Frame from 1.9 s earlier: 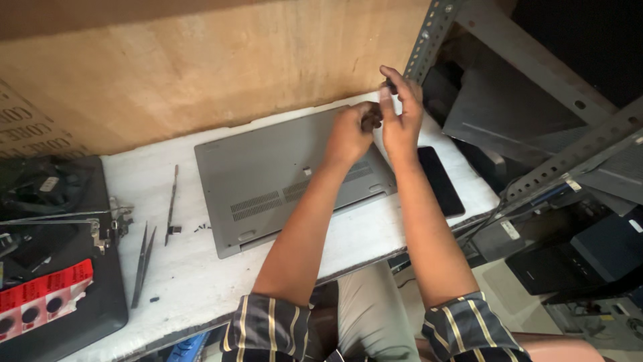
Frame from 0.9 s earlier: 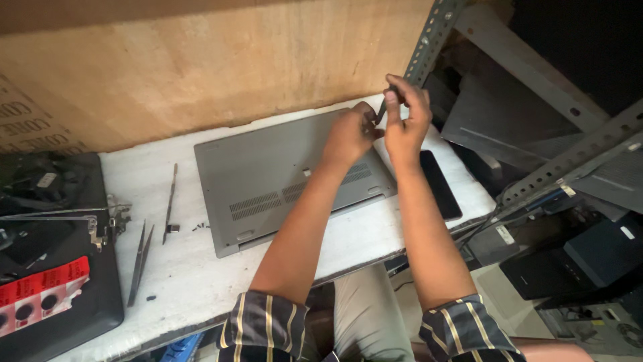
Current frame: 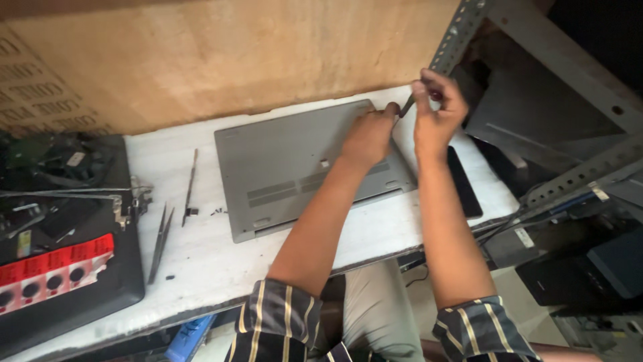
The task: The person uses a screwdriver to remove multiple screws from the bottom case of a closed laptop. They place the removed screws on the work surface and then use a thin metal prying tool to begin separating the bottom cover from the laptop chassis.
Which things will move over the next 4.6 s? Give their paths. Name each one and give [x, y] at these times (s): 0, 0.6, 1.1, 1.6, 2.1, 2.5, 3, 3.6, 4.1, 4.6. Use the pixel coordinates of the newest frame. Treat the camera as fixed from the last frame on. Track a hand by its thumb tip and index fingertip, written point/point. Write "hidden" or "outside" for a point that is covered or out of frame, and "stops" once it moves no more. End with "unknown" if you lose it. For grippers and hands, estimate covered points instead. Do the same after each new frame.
dark-handled precision screwdriver: [409, 103] [409, 104] [409, 102] [442, 101] [415, 98] [410, 97] [399, 61] [379, 57] [380, 55] [377, 60]
left hand: [381, 135]/[393, 114] [387, 151]/[396, 112] [384, 148]/[393, 111] [377, 132]/[387, 101] [192, 196]/[204, 184] [206, 194]/[206, 183] [231, 136]/[226, 132] [227, 133]/[217, 133] stops
right hand: [418, 84]/[426, 72] [417, 85]/[423, 70] [418, 87]/[424, 68] [465, 85]/[472, 67] [434, 81]/[438, 65] [427, 75]/[437, 58] [410, 42]/[415, 18] [386, 44]/[389, 21] [368, 58]/[386, 21] [370, 61]/[381, 24]

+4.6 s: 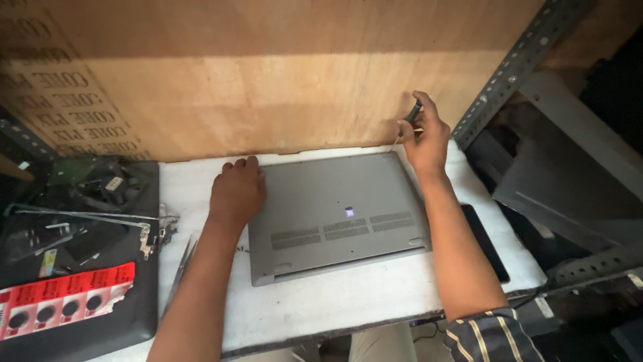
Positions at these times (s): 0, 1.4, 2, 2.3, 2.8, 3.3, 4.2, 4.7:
dark-handled precision screwdriver: [408, 122] [431, 121] [458, 111] [461, 109] [449, 104] [411, 114] [403, 121] [404, 121]
left hand: [261, 177]/[252, 169] [282, 150]/[271, 159] [264, 134]/[259, 137] [260, 135]/[260, 138] [260, 138]/[259, 140] [269, 154]/[264, 157] [270, 157]/[266, 158] [271, 153]/[267, 150]
right hand: [402, 121]/[415, 92] [425, 115]/[461, 92] [454, 109]/[492, 85] [456, 106]/[497, 84] [435, 104]/[475, 76] [401, 113]/[423, 81] [401, 108]/[409, 90] [409, 108]/[413, 89]

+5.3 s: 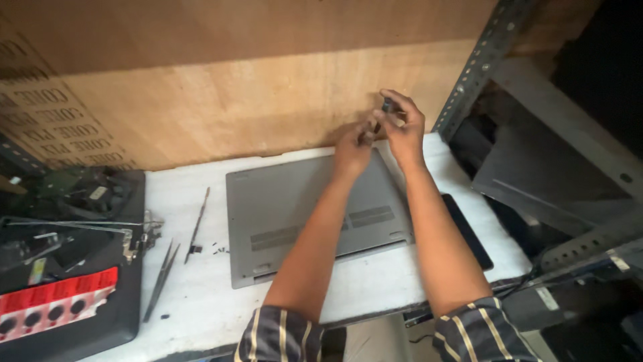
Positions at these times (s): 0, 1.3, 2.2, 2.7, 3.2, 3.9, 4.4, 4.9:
dark-handled precision screwdriver: [379, 121] [375, 126] [385, 121] [382, 118] [377, 143] [368, 158] [343, 160] [190, 182]
left hand: [369, 133]/[369, 124] [371, 138]/[368, 133] [367, 153]/[369, 144] [274, 170]/[277, 166] [206, 170]/[210, 167] [184, 160]/[182, 161] [166, 160]/[167, 162] [140, 161]/[141, 162]
right hand: [378, 113]/[381, 93] [372, 119]/[373, 98] [388, 113]/[402, 89] [385, 113]/[403, 89] [373, 170]/[371, 151] [364, 169]/[365, 159] [337, 175]/[337, 169] [187, 189]/[179, 175]

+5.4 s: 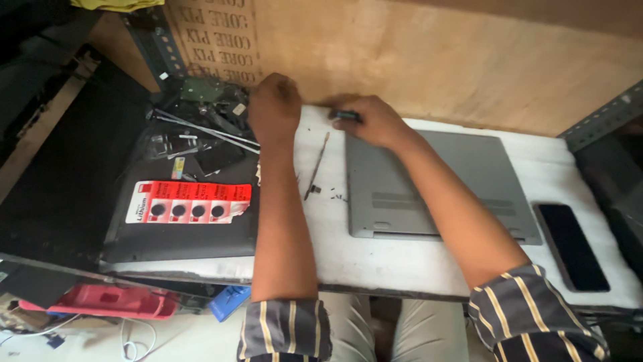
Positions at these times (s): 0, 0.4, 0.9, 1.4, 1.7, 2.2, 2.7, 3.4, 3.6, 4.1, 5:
dark-handled precision screwdriver: [345, 116] [413, 90] [368, 92] [371, 91] [372, 94] [377, 87] [378, 84] [377, 88] [370, 94] [363, 91] [371, 95]
left hand: [292, 80]/[289, 82] [323, 104]/[331, 97] [332, 129]/[349, 114] [335, 129]/[353, 114] [342, 131]/[355, 114] [339, 131]/[359, 112] [339, 130]/[357, 108] [347, 131]/[361, 110] [361, 103]/[366, 96] [353, 104]/[356, 93] [364, 105]/[361, 98]
right hand: [335, 126]/[327, 108] [409, 98]/[410, 86] [370, 79]/[369, 47] [372, 79]/[374, 48] [373, 80]/[374, 51] [376, 77]/[379, 47] [365, 79]/[379, 50] [365, 80]/[378, 51] [370, 79]/[375, 56] [359, 85]/[366, 59] [370, 88]/[372, 63]

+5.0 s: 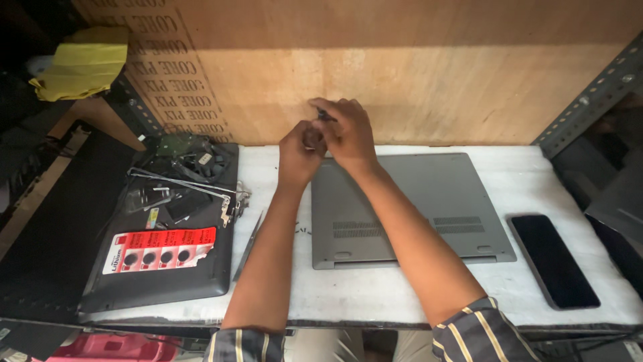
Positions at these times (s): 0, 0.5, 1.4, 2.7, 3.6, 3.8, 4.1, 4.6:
dark-handled precision screwdriver: [321, 129] [325, 126] [328, 124] [396, 122] [377, 125] [373, 125] [370, 127] [376, 131]
left hand: [320, 138]/[317, 131] [321, 145]/[326, 130] [315, 159]/[317, 152] [345, 168]/[362, 147] [351, 173]/[361, 137] stops
right hand: [317, 123]/[312, 102] [322, 120]/[314, 97] [334, 117]/[327, 84] [394, 115]/[394, 84] [369, 119]/[378, 90] [370, 122]/[369, 88] [364, 124]/[369, 94] [373, 121]/[375, 99]

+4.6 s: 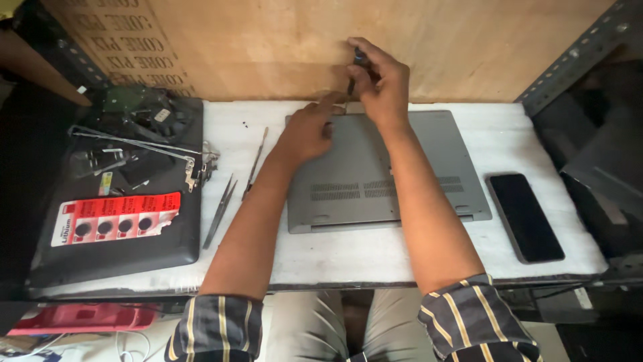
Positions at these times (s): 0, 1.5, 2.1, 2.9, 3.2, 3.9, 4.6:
dark-handled precision screwdriver: [353, 80] [350, 78] [348, 80] [360, 72] [366, 62] [400, 54] [403, 73]
left hand: [325, 132]/[337, 95] [351, 93]/[349, 88] [346, 96]/[350, 80] [334, 108]/[339, 85] [327, 106]/[329, 92] [237, 105]/[243, 98] [353, 128]/[366, 101]
right hand: [349, 69]/[352, 41] [347, 69]/[345, 44] [342, 69]/[344, 42] [360, 62]/[368, 24] [362, 53]/[374, 18] [402, 44]/[423, 8] [404, 63]/[416, 28]

